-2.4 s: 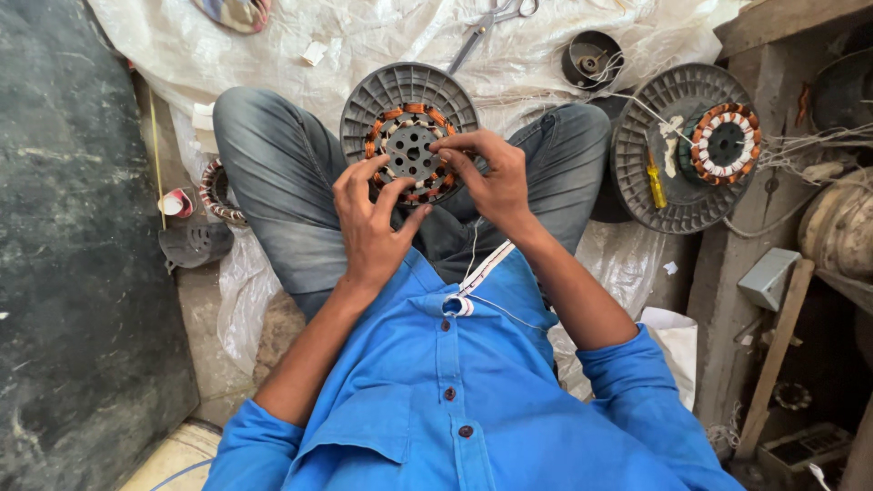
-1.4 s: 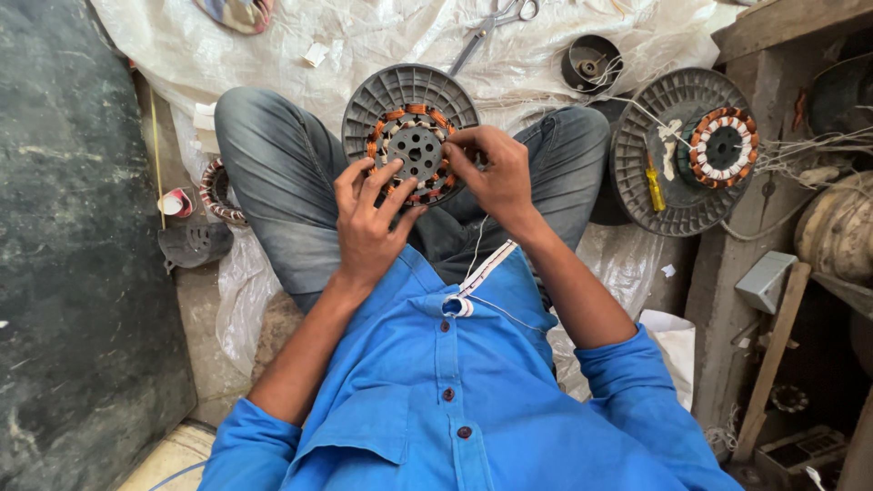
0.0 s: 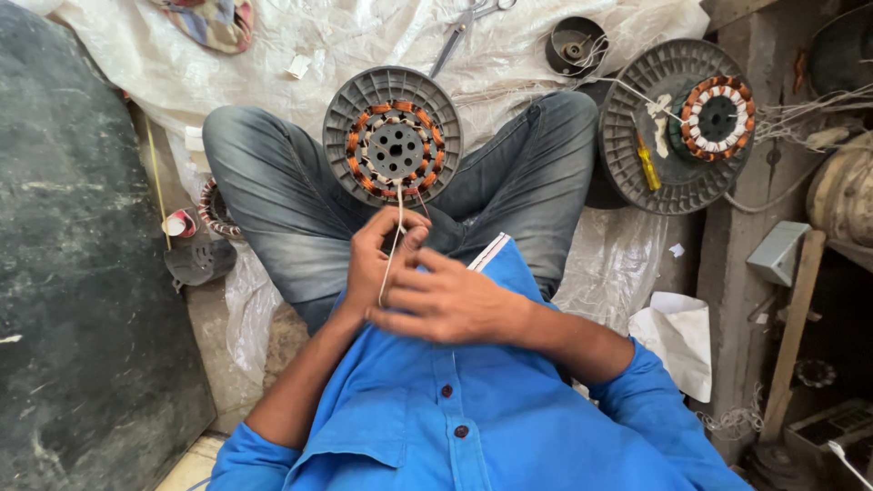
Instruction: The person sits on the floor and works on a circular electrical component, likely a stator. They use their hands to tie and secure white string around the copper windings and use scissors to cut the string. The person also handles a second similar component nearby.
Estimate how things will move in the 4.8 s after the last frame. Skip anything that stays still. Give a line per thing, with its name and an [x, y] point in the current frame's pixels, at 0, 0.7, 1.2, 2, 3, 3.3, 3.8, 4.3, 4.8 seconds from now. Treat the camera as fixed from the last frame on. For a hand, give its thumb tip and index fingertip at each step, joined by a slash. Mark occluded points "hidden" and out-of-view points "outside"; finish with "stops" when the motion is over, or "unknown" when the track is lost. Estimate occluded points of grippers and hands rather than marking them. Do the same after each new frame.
white string: [397, 235] [442, 231] [395, 255] [506, 180] [509, 157] [525, 182] [502, 164] [522, 160] [527, 167]
left hand: [420, 231]/[419, 229] [404, 258]/[409, 257] [434, 264]/[439, 264] [322, 214]/[356, 225] [343, 214]/[374, 221] [360, 213]/[389, 223] [370, 217]/[397, 228] [394, 225]/[416, 236] [378, 216]/[404, 225]
right hand: [406, 313]/[382, 301] [467, 257]/[453, 256] [423, 337]/[402, 323] [691, 154]/[687, 153] [647, 151]/[650, 144] [682, 133]/[698, 120] [587, 161]/[583, 160] [487, 199]/[496, 167] [738, 123]/[721, 132]

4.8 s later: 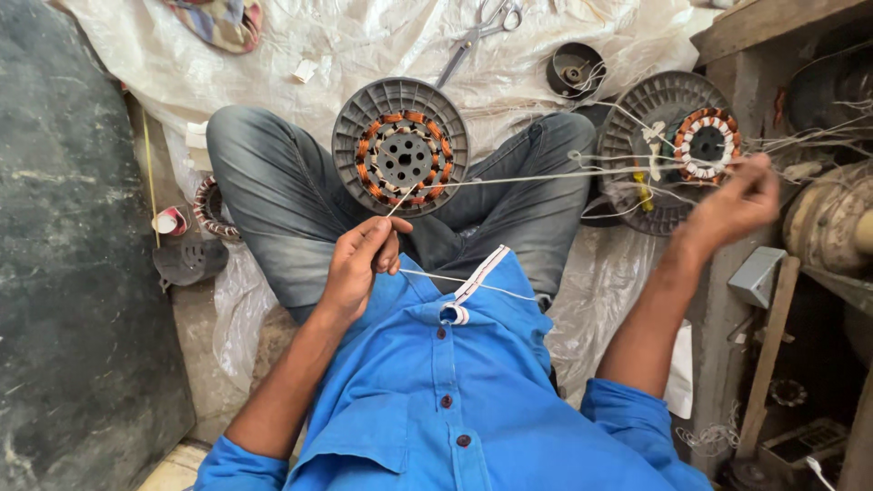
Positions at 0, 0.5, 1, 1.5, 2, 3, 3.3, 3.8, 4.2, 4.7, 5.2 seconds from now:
white string: [532, 179] [532, 194] [537, 214] [542, 175] [561, 216] [551, 204] [560, 194] [561, 204] [554, 199] [564, 213] [555, 217]
left hand: [385, 221]/[410, 231] [388, 220]/[412, 230] [388, 219]/[409, 225] [382, 220]/[403, 225] [399, 224]/[419, 232] [393, 221]/[413, 225] [385, 219]/[403, 222] [381, 216]/[397, 216] [379, 213]/[396, 212] [407, 233]/[408, 226] [400, 209]/[397, 204]
right hand: [732, 147]/[715, 154] [469, 210]/[473, 210] [618, 192]/[636, 178] [634, 163]/[627, 168] [466, 215]/[475, 200] [465, 217]/[473, 218] [647, 182]/[634, 186] [540, 275]/[537, 260] [537, 301]/[528, 275] [456, 212]/[474, 194] [464, 267]/[464, 256]

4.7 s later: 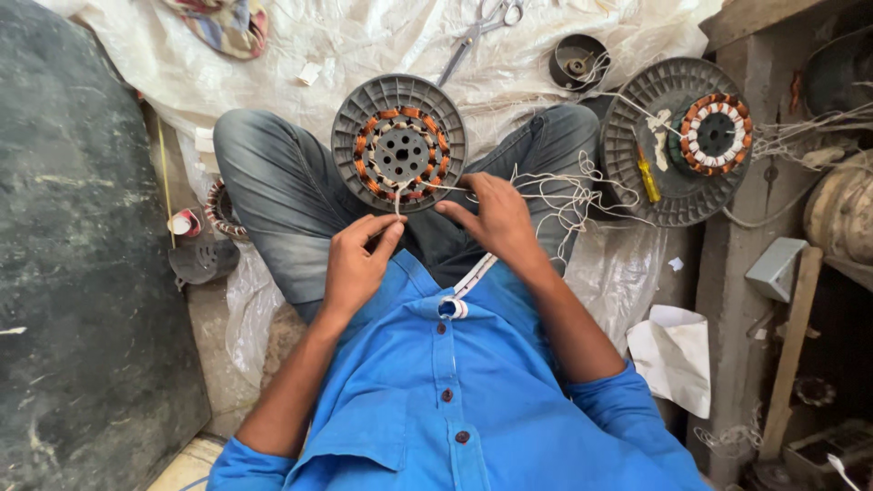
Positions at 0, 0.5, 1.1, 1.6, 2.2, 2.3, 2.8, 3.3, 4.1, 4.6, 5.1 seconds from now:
left hand: [398, 226]/[399, 219] [389, 201]/[386, 197] [402, 198]/[397, 189] [400, 198]/[395, 192] [396, 194]/[397, 193] [397, 193]/[398, 190] [394, 199]/[395, 197] [391, 201]/[399, 199] [395, 199]/[397, 199] [396, 197]/[401, 199] [401, 208]/[400, 208]
right hand: [448, 203]/[465, 184] [458, 258]/[457, 247] [432, 222]/[452, 204] [458, 209]/[451, 199] [437, 236]/[431, 224] [432, 241]/[424, 229] [448, 230]/[446, 221] [418, 242]/[411, 230] [436, 203]/[436, 193] [410, 217]/[408, 210] [412, 205]/[407, 196]

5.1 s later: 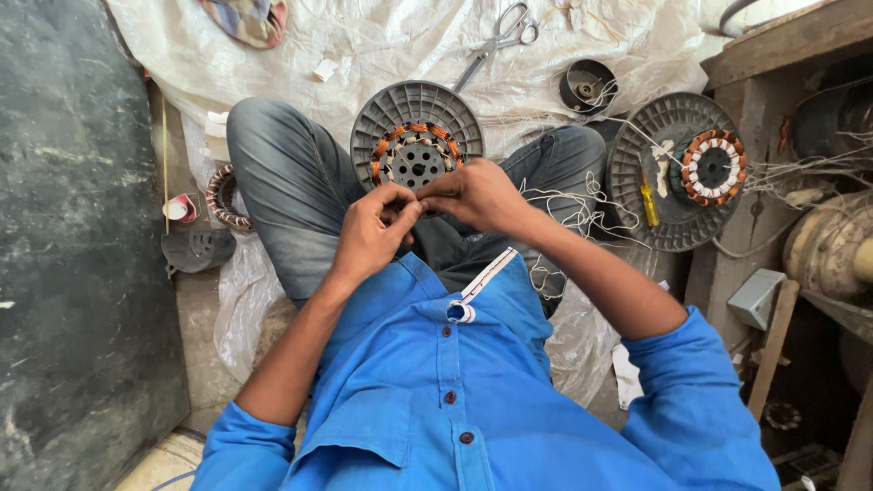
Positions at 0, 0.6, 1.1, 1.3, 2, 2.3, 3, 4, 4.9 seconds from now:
left hand: [418, 207]/[415, 207] [423, 218]/[416, 209] [414, 200]/[415, 182] [412, 196]/[415, 189] [416, 209]/[411, 202] [413, 211]/[411, 200] [419, 199]/[415, 190] [418, 204]/[413, 196] [424, 210]/[418, 203]
right hand: [428, 205]/[423, 196] [428, 209]/[427, 200] [424, 196]/[426, 187] [426, 199]/[422, 189] [416, 175]/[422, 165] [407, 181]/[415, 170] [414, 154]/[429, 149] [414, 176]/[418, 170] [419, 149]/[430, 143]

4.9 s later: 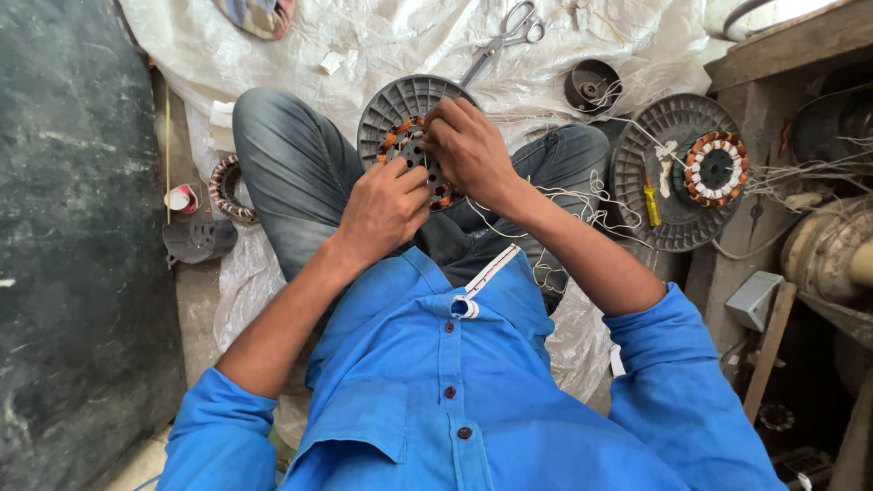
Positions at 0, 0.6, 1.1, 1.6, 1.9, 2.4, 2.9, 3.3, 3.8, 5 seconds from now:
white string: [576, 207] [577, 205] [579, 202] [579, 205] [571, 206] [582, 204] [588, 211] [583, 219] [585, 221] [557, 143]
left hand: [427, 207]/[421, 200] [420, 216]/[420, 200] [417, 216]/[422, 194] [421, 214]/[426, 192] [419, 217]/[423, 193] [432, 209]/[427, 187] [434, 196]/[430, 178] [431, 190]/[424, 181] [424, 190]/[421, 182] [391, 146]/[386, 137]
right hand: [422, 145]/[434, 139] [426, 145]/[439, 137] [423, 143]/[438, 134] [422, 139]/[439, 133] [424, 140]/[438, 132] [446, 158]/[459, 148] [417, 230]/[429, 217] [417, 247]/[428, 229] [414, 256]/[428, 244] [503, 199]/[510, 187]

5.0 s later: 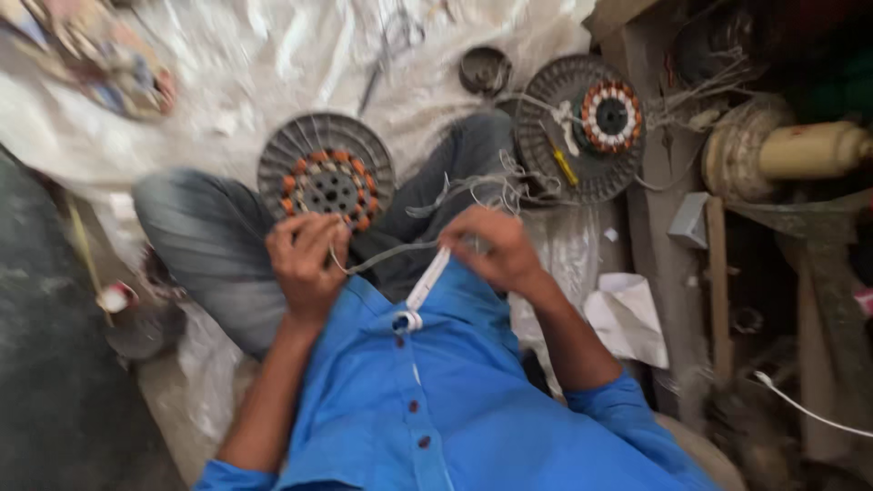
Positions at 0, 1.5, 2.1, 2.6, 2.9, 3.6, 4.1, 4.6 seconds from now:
white string: [477, 194] [517, 236] [518, 238] [511, 239] stops
left hand: [341, 231]/[336, 225] [397, 270]/[388, 252] [397, 261]/[386, 260] [364, 254]/[358, 257] [367, 265]/[361, 268] [373, 264]/[366, 262] [391, 264]/[383, 250] [388, 267]/[384, 258]
right hand: [444, 252]/[447, 241] [420, 266]/[419, 259] [423, 255]/[426, 251] [405, 228]/[408, 225] [395, 224]/[398, 220] [376, 225]/[382, 217] [379, 235]/[381, 225] [403, 262]/[402, 247]

